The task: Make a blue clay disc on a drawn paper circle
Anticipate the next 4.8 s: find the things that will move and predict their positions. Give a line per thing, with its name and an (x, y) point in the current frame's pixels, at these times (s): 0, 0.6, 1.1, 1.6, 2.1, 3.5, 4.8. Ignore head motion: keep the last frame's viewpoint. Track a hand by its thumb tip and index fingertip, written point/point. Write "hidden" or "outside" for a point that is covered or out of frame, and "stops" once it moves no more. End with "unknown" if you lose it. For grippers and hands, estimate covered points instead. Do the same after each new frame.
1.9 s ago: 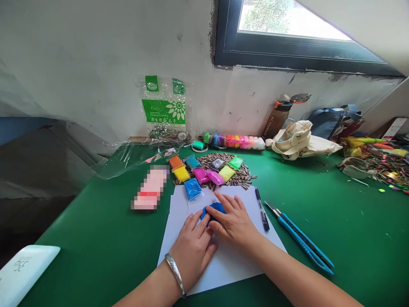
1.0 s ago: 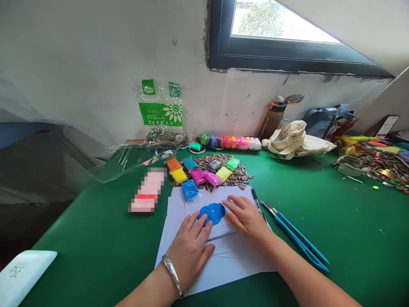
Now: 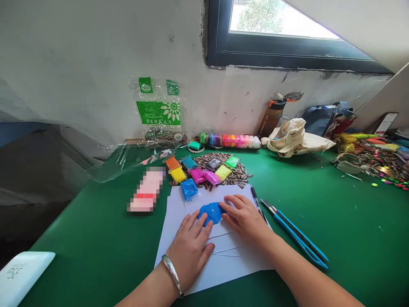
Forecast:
right hand: (225, 215)/(219, 204) (227, 218)/(221, 207) (227, 220)/(221, 203) (229, 215)/(223, 200) (229, 217)/(223, 209) (230, 218)/(224, 208) (218, 225)/(214, 211)

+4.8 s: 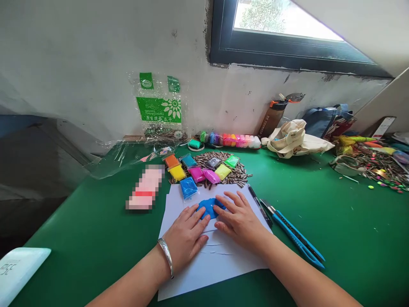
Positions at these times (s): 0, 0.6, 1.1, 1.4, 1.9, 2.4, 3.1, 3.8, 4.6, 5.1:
left hand: (206, 235)/(212, 218) (206, 236)/(211, 219) (206, 235)/(211, 218) (206, 235)/(211, 218) (205, 235)/(212, 217) (205, 234)/(212, 218) (206, 235)/(212, 218) (197, 228)/(205, 216) (195, 224)/(199, 200) (195, 223)/(197, 199)
right hand: (218, 223)/(213, 210) (216, 223)/(210, 209) (215, 221)/(211, 203) (213, 221)/(209, 204) (224, 222)/(217, 208) (225, 219)/(218, 210) (221, 223)/(214, 206) (221, 217)/(215, 199) (200, 222)/(198, 206) (198, 216)/(196, 201)

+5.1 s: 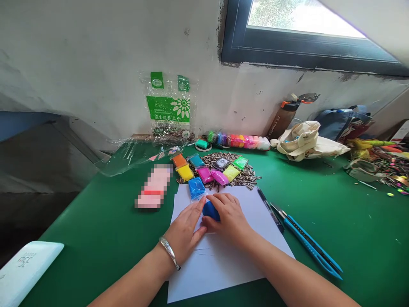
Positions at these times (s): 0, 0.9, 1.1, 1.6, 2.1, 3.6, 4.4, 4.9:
flattened blue clay: (213, 210) (213, 210) (212, 209) (217, 210) (220, 214) stops
left hand: (205, 225)/(207, 199) (206, 228)/(208, 213) (205, 228)/(208, 213) (205, 228)/(208, 213) (206, 233)/(211, 218) (227, 247)/(231, 220) (227, 246)/(231, 219) (223, 244)/(229, 220)
right hand: (206, 217)/(205, 202) (208, 219)/(205, 206) (208, 219)/(205, 208) (220, 204)/(215, 195) (219, 187)/(218, 191) (235, 200)/(231, 204) (238, 203)/(234, 206) (236, 204)/(232, 206)

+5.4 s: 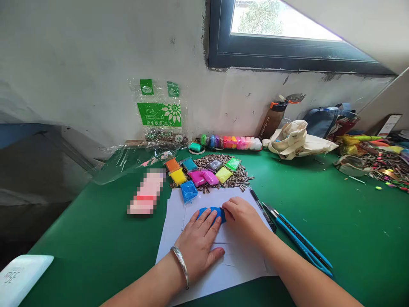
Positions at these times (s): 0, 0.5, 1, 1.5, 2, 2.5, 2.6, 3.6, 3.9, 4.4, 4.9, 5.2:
striped sunflower seed: (224, 209) (226, 209) (226, 209) (226, 212) (229, 218) (225, 218) (225, 219) (217, 226) (217, 225) hidden hidden hidden
left hand: (222, 249)/(223, 220) (221, 249)/(223, 219) (221, 248)/(223, 219) (221, 248)/(223, 219) (221, 248)/(221, 218) (220, 247)/(220, 218) (220, 248)/(220, 218) (218, 247)/(219, 215) (219, 248)/(219, 217) (208, 232)/(214, 212) (208, 234)/(215, 218) (208, 234)/(216, 218)
right hand: (227, 208)/(225, 211) (229, 209)/(227, 212) (231, 208)/(228, 212) (230, 210)/(228, 214) (232, 212)/(229, 219) (227, 215)/(226, 220) (228, 215)/(227, 221) (221, 223)/(222, 228) (220, 222)/(224, 228) (218, 224)/(221, 228) (218, 228)/(218, 232) (218, 228)/(219, 233)

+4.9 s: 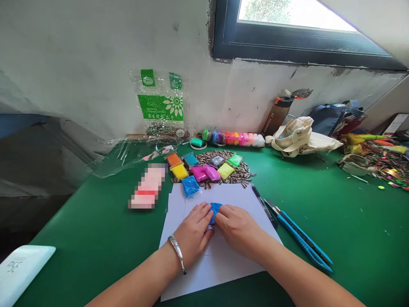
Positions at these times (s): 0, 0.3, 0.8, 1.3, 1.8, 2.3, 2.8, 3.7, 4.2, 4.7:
striped sunflower seed: hidden hidden hidden hidden (204, 229) (205, 227) (213, 216) (225, 199) (229, 193) (229, 192)
left hand: (210, 228)/(217, 213) (210, 228)/(217, 214) (206, 229)/(215, 212) (203, 230)/(209, 210) (204, 235)/(207, 210) (199, 238)/(205, 212) (197, 243)/(202, 219) (199, 245)/(202, 218) (201, 243)/(205, 218) (206, 243)/(212, 219)
right hand: (219, 223)/(220, 227) (219, 223)/(221, 228) (221, 219)/(220, 225) (211, 227)/(211, 235) (209, 225)/(211, 234) (209, 224)/(211, 232) (207, 225)/(210, 232) (228, 200)/(227, 203) (233, 194)/(231, 196) (235, 210)/(220, 206)

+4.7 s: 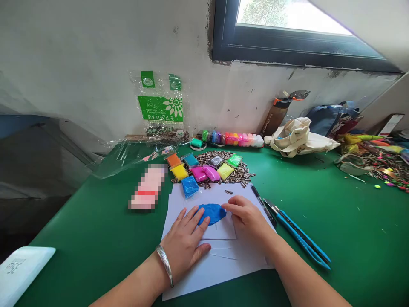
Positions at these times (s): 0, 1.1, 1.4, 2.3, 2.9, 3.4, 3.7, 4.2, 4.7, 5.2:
left hand: (206, 243)/(211, 219) (206, 242)/(211, 219) (206, 242)/(211, 219) (206, 244)/(211, 220) (207, 244)/(211, 220) (199, 240)/(204, 219) (196, 239)/(202, 222) (188, 225)/(195, 212) stops
right hand: (234, 210)/(220, 206) (231, 212)/(217, 208) (231, 212)/(217, 208) (225, 210)/(221, 212) (217, 226)/(211, 213) (215, 227)/(209, 211) (213, 233)/(206, 216) (202, 231)/(193, 225) (198, 237)/(192, 223) (204, 240)/(196, 230)

